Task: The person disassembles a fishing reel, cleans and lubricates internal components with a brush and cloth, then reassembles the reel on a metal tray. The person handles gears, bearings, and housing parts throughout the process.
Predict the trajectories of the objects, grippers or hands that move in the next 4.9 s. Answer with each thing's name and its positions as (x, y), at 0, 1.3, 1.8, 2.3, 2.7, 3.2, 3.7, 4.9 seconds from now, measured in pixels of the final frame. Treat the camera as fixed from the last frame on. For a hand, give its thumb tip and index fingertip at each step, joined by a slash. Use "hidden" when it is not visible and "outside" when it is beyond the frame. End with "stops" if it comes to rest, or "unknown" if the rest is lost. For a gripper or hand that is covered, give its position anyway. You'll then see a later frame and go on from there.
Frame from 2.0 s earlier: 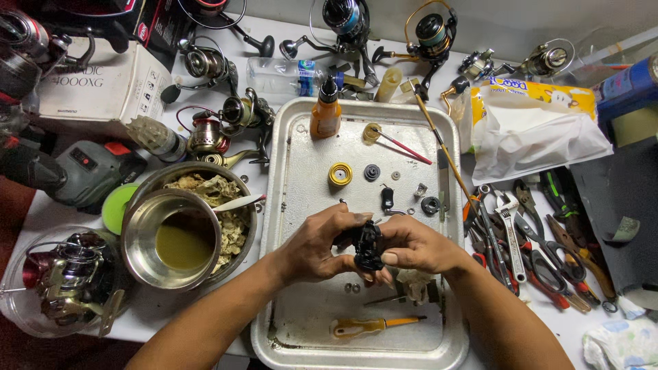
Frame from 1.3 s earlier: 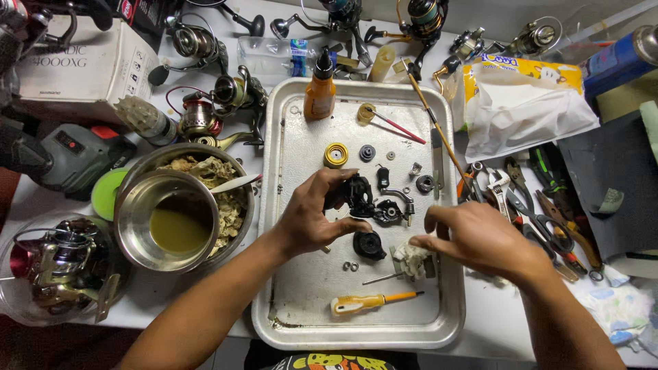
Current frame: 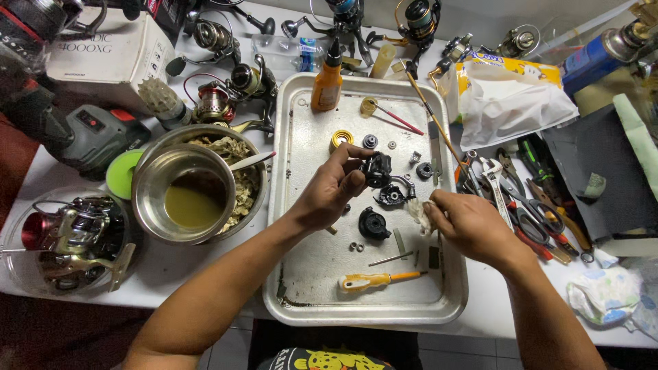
black reel body housing: (375, 170) (382, 210) (374, 213) (381, 236) (381, 234) (374, 227) (379, 202) (380, 212)
crumpled stained white cloth: (418, 214) (413, 227) (410, 233) (393, 190) (423, 170) (434, 167) (436, 234) (425, 225)
left hand: (363, 174)/(374, 158) (385, 236)/(392, 162) (334, 162)/(397, 166) (363, 190)/(409, 200) (356, 194)/(412, 187) (343, 184)/(406, 183) (368, 203)/(391, 148) (380, 219)/(377, 186)
right hand: (430, 210)/(440, 216) (407, 189)/(388, 184) (423, 244)/(424, 230) (396, 193)/(389, 188) (429, 172)/(429, 166) (443, 166)/(439, 168) (435, 226)/(446, 234) (397, 228)/(378, 198)

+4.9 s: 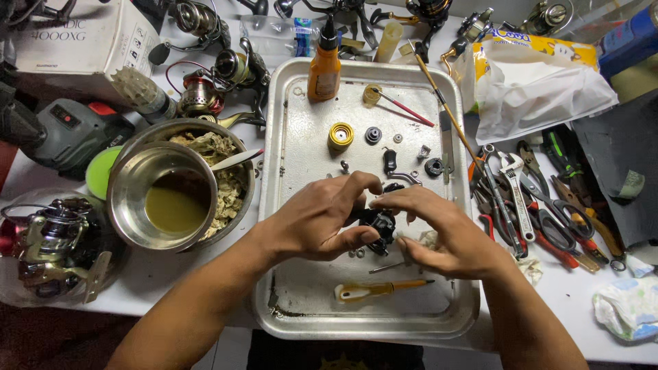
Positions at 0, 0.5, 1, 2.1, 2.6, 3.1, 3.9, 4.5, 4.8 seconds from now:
black reel body housing: (377, 224) (375, 237) (402, 210) (313, 180) (304, 183) (301, 181) (314, 199) (337, 228) (339, 231)
silver drive gear with shaft: (323, 186) (323, 186) (323, 186) hidden hidden hidden (382, 197) (377, 209) (376, 215)
small blue ball bearing: hidden hidden hidden hidden hidden hidden (383, 201) (375, 219) (370, 225)
left hand: (375, 234)/(375, 192) (377, 251)/(372, 209) (309, 148)/(344, 137) (280, 124)/(314, 138) (276, 122)/(310, 130) (275, 119)/(307, 125) (293, 130)/(325, 139) (334, 156)/(360, 167) (337, 164)/(359, 172)
right hand: (398, 240)/(376, 204) (388, 251)/(373, 225) (422, 220)/(409, 191) (430, 252)/(440, 248) (352, 198)/(347, 174) (346, 194)/(335, 167) (400, 208)/(375, 194) (387, 233)/(377, 198) (384, 239)/(378, 209)

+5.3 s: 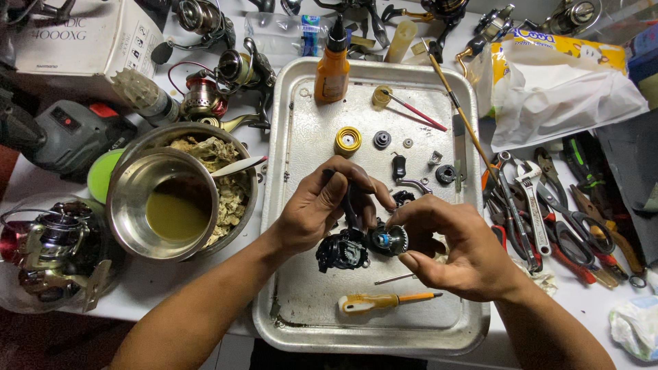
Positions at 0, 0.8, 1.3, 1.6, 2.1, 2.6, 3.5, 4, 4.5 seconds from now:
black reel body housing: (343, 249) (349, 248) (353, 250) (354, 250) (357, 252) (352, 249) stops
silver drive gear with shaft: (391, 239) (380, 250) (379, 253) (377, 253) (373, 254) (372, 254) (367, 252) (364, 247) (365, 244)
small blue ball bearing: (385, 239) (367, 251) (367, 253) (364, 253) (362, 254) (359, 255) hidden hidden hidden
left hand: (342, 182)/(364, 187) (344, 184)/(366, 188) (348, 186)/(371, 192) (350, 186)/(371, 192) (356, 190)/(379, 194) (355, 183)/(380, 193) (361, 182)/(379, 197) (352, 180)/(367, 187) (339, 202)/(361, 194)
right hand: (400, 257)/(393, 230) (384, 267)/(391, 239) (382, 268)/(388, 241) (381, 271)/(385, 242) (375, 268)/(380, 244) (377, 268)/(374, 242) (368, 265)/(373, 239) stops

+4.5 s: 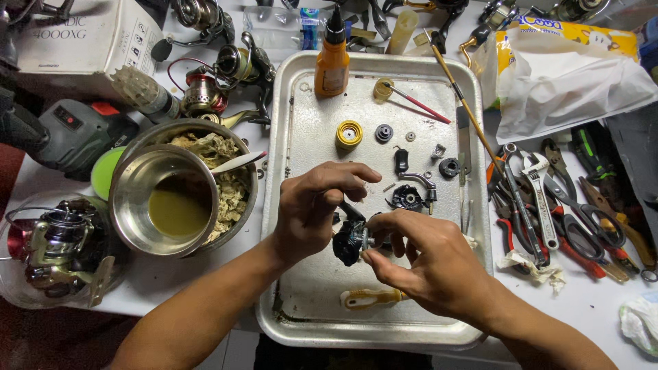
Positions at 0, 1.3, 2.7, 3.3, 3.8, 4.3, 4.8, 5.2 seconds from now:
black reel body housing: (350, 238) (366, 251) (358, 239) (336, 228) (338, 238) (341, 250) (342, 271) (339, 274)
silver drive gear with shaft: (365, 238) (414, 206) (424, 193) (418, 214) (416, 234) stops
small blue ball bearing: hidden (398, 206) (379, 201) (346, 158) (354, 168) (365, 180) (378, 212) (375, 213)
left hand: (335, 196)/(358, 187) (390, 229)/(391, 198) (380, 215)/(382, 195) (345, 172)/(348, 154) (359, 179)/(359, 161) (363, 191)/(371, 175) (369, 217)/(385, 210) (365, 216)/(383, 211)
right hand: (367, 257)/(370, 237) (414, 223)/(415, 195) (430, 206)/(426, 187) (422, 229)/(422, 208) (422, 245)/(427, 223) (448, 262)/(463, 248) (450, 259)/(462, 226) (403, 237)/(414, 214)

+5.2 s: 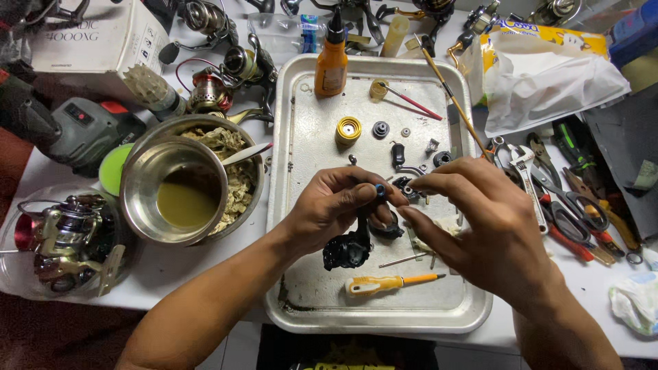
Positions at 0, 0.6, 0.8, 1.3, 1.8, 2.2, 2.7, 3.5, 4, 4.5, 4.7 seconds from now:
black reel body housing: (347, 248) (345, 232) (349, 233) (353, 233) (347, 222) (347, 226) (356, 240) (355, 230) (356, 235) (361, 236) (362, 233)
crumpled stained white cloth: (434, 239) (434, 239) (434, 239) (434, 239) (434, 239) (434, 242) (439, 201) (393, 177) (448, 187) (426, 197) (421, 200)
small blue ball bearing: (379, 190) (374, 172) (379, 175) (382, 175) (369, 162) (372, 165) (388, 187) (385, 183) (383, 180) (391, 190) (392, 192)
left hand: (371, 192)/(386, 188) (368, 171)/(382, 179) (372, 173)/(384, 181) (377, 174)/(389, 180) (361, 161)/(377, 165) (363, 164)/(378, 170) (382, 191)/(391, 188) (375, 185)/(379, 174) (378, 183)/(390, 183) (386, 195)/(393, 192) (388, 197)/(393, 191)
right hand: (406, 209)/(416, 186) (426, 233)/(432, 207) (432, 224)/(438, 202) (432, 219)/(434, 193) (423, 240)/(426, 210) (432, 248)/(446, 237) (424, 198)/(432, 192) (393, 190)/(380, 159) (429, 175)/(428, 165) (397, 200)/(402, 190) (393, 200)/(400, 195)

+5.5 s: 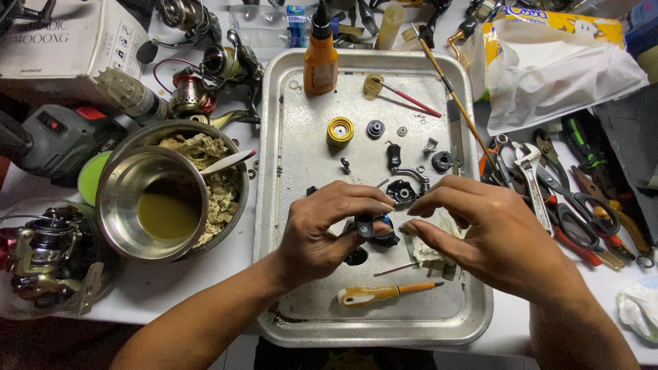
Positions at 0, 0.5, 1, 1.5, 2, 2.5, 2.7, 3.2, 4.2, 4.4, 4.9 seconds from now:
black reel body housing: (357, 247) (371, 238) (368, 240) (343, 254) (338, 240) (339, 249) (340, 250) (340, 253) (338, 248) stops
small blue ball bearing: (381, 219) (385, 222) (389, 225) (379, 238) (371, 244) (349, 250) (349, 251) (348, 254) hidden hidden hidden
left hand: (387, 228)/(388, 210) (374, 230)/(391, 211) (371, 236)/(390, 212) (348, 185)/(361, 189) (322, 171)/(344, 175) (333, 184)/(357, 186) (336, 186)/(359, 188) (339, 188)/(364, 193) (337, 178)/(358, 185) (338, 176)/(357, 187) (330, 175)/(354, 185)
right hand: (412, 228)/(416, 218) (399, 231)/(388, 219) (397, 233)/(391, 221) (378, 248)/(383, 234) (373, 255)/(375, 242) (352, 260)/(353, 246) (352, 257)/(355, 250) (348, 263)/(363, 250) (348, 286)/(343, 253) stops

